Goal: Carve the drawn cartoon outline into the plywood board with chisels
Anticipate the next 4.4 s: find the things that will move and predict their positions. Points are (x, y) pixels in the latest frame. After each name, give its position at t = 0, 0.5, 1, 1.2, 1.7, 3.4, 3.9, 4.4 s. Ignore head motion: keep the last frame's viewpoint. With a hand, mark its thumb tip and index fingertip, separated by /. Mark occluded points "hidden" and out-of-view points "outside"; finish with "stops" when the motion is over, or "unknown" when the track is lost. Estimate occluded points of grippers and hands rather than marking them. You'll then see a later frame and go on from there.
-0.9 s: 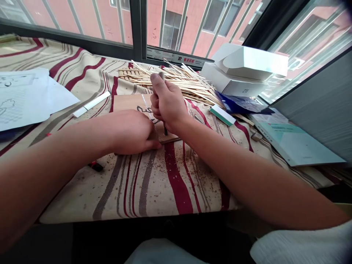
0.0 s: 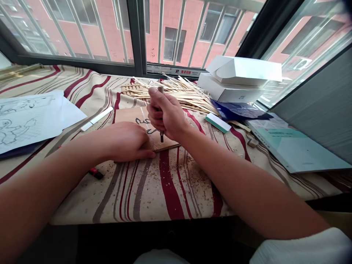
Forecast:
metal carving chisel: (161, 114) (154, 118) (153, 118) (151, 119) (157, 118) (159, 116) (157, 119) (154, 119)
left hand: (154, 154)/(138, 155) (154, 153)/(141, 156) (154, 153)/(143, 153) (155, 153)/(143, 152) (155, 153)/(139, 156) (153, 153)/(137, 156) (155, 151)/(147, 150) (153, 150)/(143, 150)
right hand: (144, 73)/(162, 104) (130, 86)/(147, 108) (127, 91)/(144, 107) (126, 93)/(145, 112) (141, 87)/(154, 108) (138, 81)/(155, 106) (132, 94)/(147, 109) (136, 93)/(152, 114)

